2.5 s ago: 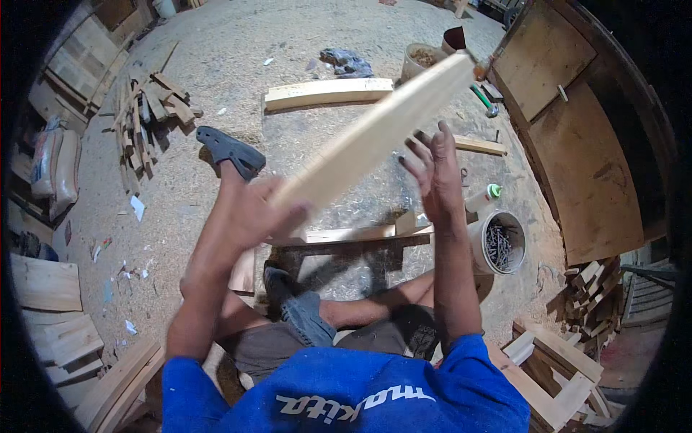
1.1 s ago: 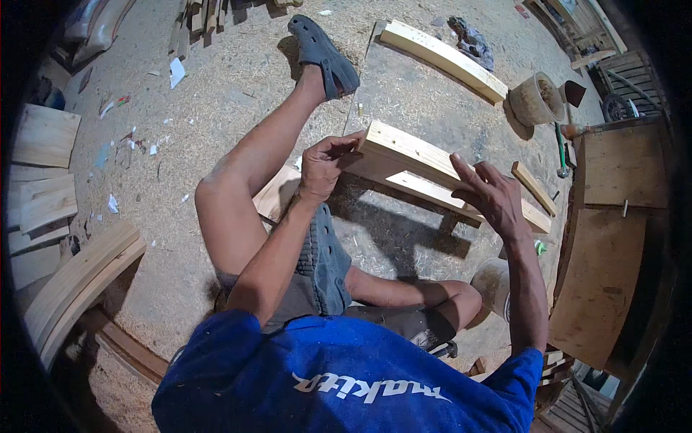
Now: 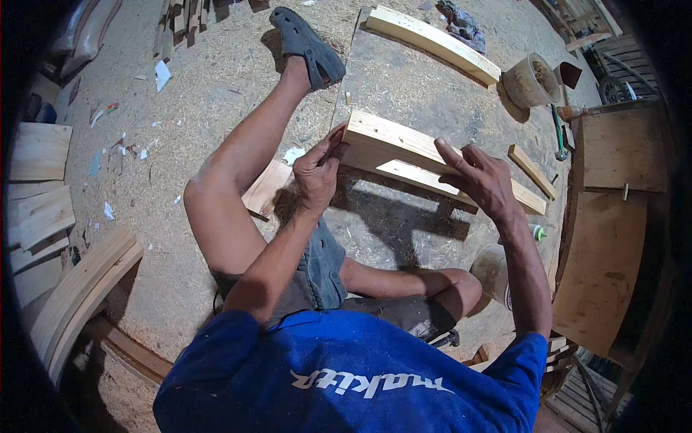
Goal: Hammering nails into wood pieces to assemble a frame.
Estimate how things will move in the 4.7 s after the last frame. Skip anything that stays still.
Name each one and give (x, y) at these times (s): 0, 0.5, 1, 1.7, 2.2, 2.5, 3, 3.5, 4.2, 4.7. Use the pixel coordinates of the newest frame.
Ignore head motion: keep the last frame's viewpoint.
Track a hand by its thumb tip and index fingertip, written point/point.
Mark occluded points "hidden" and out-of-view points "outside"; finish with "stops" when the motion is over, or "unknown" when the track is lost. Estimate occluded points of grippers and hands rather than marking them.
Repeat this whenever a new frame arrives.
curved wooden beam: (432, 154) (434, 155) (433, 154) (437, 156) (430, 149) (426, 143) (419, 135) (423, 143) (432, 157) (468, 180)
long steel nail: hidden hidden hidden hidden hidden hidden hidden (542, 289) (499, 235) (387, 133)
left hand: (333, 156)/(339, 128) (333, 158)/(338, 138) (333, 156)/(336, 144) (359, 151)/(349, 113) (308, 134)/(313, 110) (312, 128)/(317, 111) (306, 122)/(310, 104) (314, 127)/(318, 111) (327, 140)/(323, 120) (367, 158)/(362, 132)
right hand: (448, 181)/(436, 143) (451, 179)/(436, 146) (449, 179)/(435, 146) (443, 178)/(433, 141) (564, 253)/(567, 250) (515, 274)/(520, 265) (515, 280)/(517, 270) (541, 286)/(538, 282) (555, 257)/(558, 246) (398, 142)/(403, 128)

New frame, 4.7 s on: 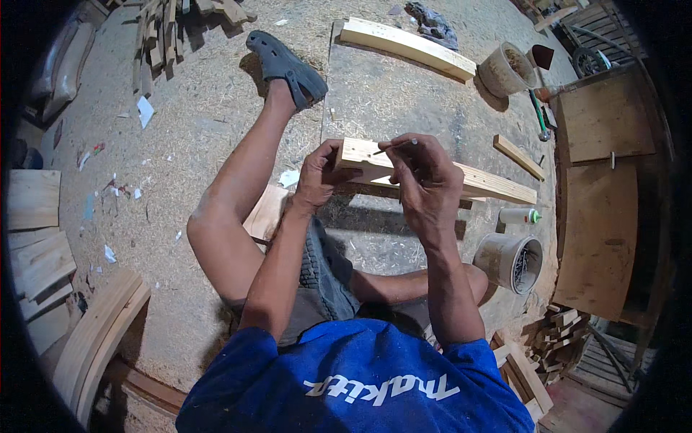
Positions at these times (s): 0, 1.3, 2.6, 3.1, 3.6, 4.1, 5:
curved wooden beam: (460, 179) (417, 163) (435, 156) (436, 152) (435, 159) (439, 161) (440, 165)
claw hammer with red and black handle: hidden hidden (446, 339) (480, 348) (518, 187) (619, 310) (623, 309)
left hand: (360, 172)/(353, 147) (360, 171)/(353, 145) (356, 159)/(348, 130) (353, 156)/(349, 129) (356, 163)/(349, 136) (348, 173)/(350, 139) (360, 172)/(354, 147)
right hand: (391, 155)/(395, 142) (421, 145)/(435, 141) (431, 345)/(438, 351) (462, 351)/(467, 349) (477, 264)/(514, 220) (537, 303)/(578, 248) (538, 249)/(557, 232)

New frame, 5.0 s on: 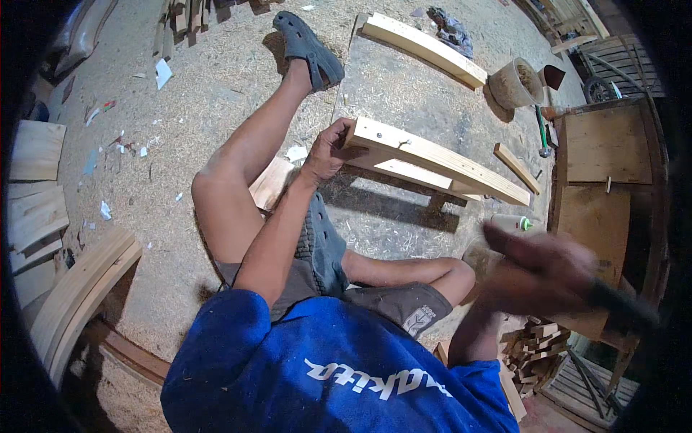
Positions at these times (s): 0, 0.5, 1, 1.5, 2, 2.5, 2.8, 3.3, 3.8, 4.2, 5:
curved wooden beam: (441, 158) (443, 156) (440, 156) (439, 151) (439, 149) (440, 154) (450, 156) (437, 160) (437, 161) (437, 180) (469, 120)
wooden frame rail with two upright blocks: (411, 174) (411, 174) (411, 174) (411, 174) (411, 174) (411, 174) (411, 174) (411, 174) (411, 174) (411, 174) (435, 143)
claw hammer with red and black handle: (605, 298) (557, 196) (481, 207) (437, 199) (442, 196) (611, 286) (451, 174) (523, 170) (470, 202) (397, 269) (395, 267)
left hand: (366, 155)/(363, 131) (363, 152)/(361, 128) (371, 159)/(371, 121) (363, 152)/(361, 115) (365, 150)/(363, 117) (364, 156)/(365, 121) (371, 154)/(368, 117) (364, 161)/(361, 123) (369, 161)/(365, 133) (351, 170)/(347, 141) (373, 233)/(387, 210)
right hand: (526, 230)/(544, 217) (480, 211)/(487, 195) (466, 243)/(477, 224) (455, 223)/(454, 204) (463, 213)/(462, 193) (580, 273)/(606, 252) (462, 232)/(474, 191) (485, 238)/(507, 205) (447, 248)/(467, 221) (406, 261)/(423, 247) (468, 163)/(467, 134)

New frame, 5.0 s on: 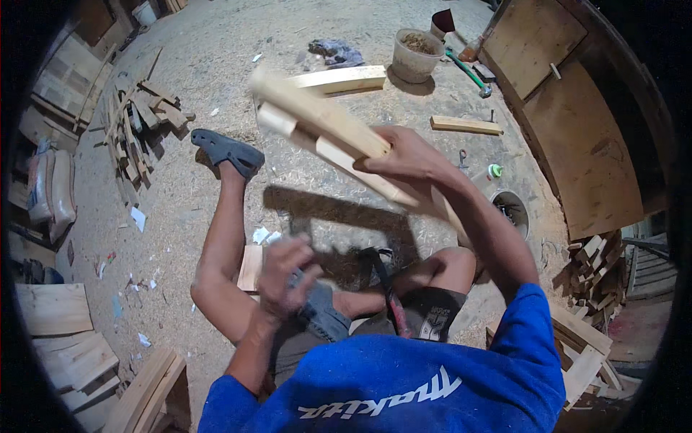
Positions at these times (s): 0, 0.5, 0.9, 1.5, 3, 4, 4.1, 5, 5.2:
curved wooden beam: (346, 130) (352, 160) (369, 143) (367, 141) (375, 153) (378, 150) (385, 148) (359, 158) (342, 166)
wooden frame rail with two upright blocks: (346, 165) (349, 191) (358, 182) stops
long steel nail: hidden hidden hidden hidden (452, 167) (329, 169) (327, 160) (344, 163) (349, 164)
long steel nail: hidden hidden hidden hidden (429, 203) (342, 200) (343, 196) (382, 232) (382, 232)
left hand: (319, 271)/(307, 249) (304, 203)/(304, 179) (303, 199)/(296, 160) (288, 200)/(285, 170) (316, 198)/(303, 172) (309, 189)/(305, 171) (309, 187)/(305, 169) (318, 193)/(304, 171) (320, 192)/(304, 170)
right hand: (365, 167)/(358, 140) (360, 167)/(354, 151) (464, 168)/(468, 143) (500, 228)/(502, 222) (451, 167)/(449, 162) (329, 173)/(326, 165) (327, 172)/(324, 166) (388, 198)/(379, 188) (353, 168)/(352, 162)

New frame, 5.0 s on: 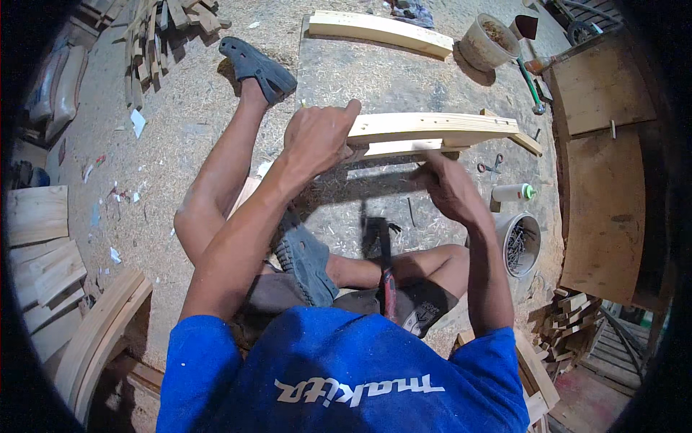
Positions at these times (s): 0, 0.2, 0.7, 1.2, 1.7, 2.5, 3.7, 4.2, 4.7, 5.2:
curved wooden beam: (411, 124) (389, 125) (464, 124) (471, 123) (456, 122) (424, 120) (424, 112) (426, 125) (387, 130) (388, 128)
long steel nail: (395, 124) (400, 127) (364, 125) (362, 125) hidden hidden (370, 128) stops
long steel nail: hidden hidden hidden hidden hidden hidden hidden (497, 192) (382, 123) (389, 115)
left hand: (351, 145)/(345, 115) (354, 144)/(345, 115) (343, 131)/(347, 114) (346, 134)/(348, 114) (348, 132)/(344, 125) (343, 143)/(340, 113) (324, 147)/(335, 109) (340, 147)/(345, 112) (348, 150)/(343, 123) (350, 142)/(341, 122)
right hand: (424, 177)/(418, 162) (406, 134)/(408, 127) (378, 124)/(385, 121) (380, 125)/(379, 121) (365, 112)/(364, 111) (406, 201)/(415, 201) (530, 256)/(532, 252) (519, 204)/(520, 196) (413, 135)/(405, 122) (421, 131)/(418, 121)

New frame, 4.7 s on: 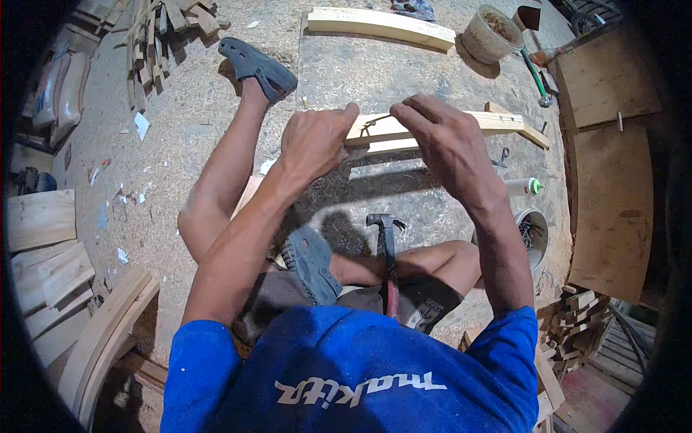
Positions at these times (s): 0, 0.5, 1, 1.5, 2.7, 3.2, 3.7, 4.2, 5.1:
curved wooden beam: (387, 126) (388, 124) (376, 126) (469, 116) (418, 117) (401, 119) (436, 117) (405, 118) (413, 117)
claw hammer with red and black handle: (389, 260) (389, 260) (389, 260) (389, 260) (509, 157) (427, 121) (426, 140) (434, 145) (578, 223)
left hand: (348, 147)/(342, 119) (350, 138)/(339, 119) (350, 146)/(341, 119) (340, 137)/(340, 111) (344, 138)/(335, 114) (338, 129)/(336, 114) (335, 133)/(336, 108) (330, 135)/(342, 100) (341, 132)/(342, 98)
right hand: (411, 130)/(403, 116) (419, 126)/(417, 115) (403, 129)/(403, 124) (376, 113)/(377, 108) (467, 204)/(495, 151) (439, 166)/(441, 116) (432, 173)/(436, 130) (434, 173)/(443, 132) (487, 174)/(517, 120)

